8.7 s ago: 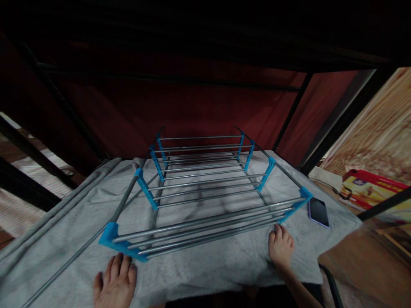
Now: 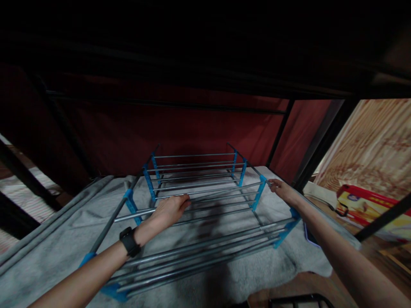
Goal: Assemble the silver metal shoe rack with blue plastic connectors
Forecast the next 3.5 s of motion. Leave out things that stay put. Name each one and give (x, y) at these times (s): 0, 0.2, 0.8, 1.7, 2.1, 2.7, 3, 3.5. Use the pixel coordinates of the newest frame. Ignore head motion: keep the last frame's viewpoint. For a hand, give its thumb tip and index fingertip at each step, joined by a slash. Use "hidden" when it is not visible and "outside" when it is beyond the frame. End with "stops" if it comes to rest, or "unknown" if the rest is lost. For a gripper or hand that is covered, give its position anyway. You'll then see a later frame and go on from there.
silver metal rod: (195, 200) (195, 200) (194, 199) (196, 199) (196, 200) (208, 197) stops
left hand: (188, 202)/(188, 204) (188, 203)/(188, 205) (196, 200)/(196, 201) (212, 196)/(212, 198) (213, 197)/(215, 199) (215, 198)/(218, 198) stops
right hand: (271, 188)/(267, 182) (270, 186)/(266, 182) (266, 185)/(265, 182) (266, 187)/(264, 177) (263, 184)/(263, 179) stops

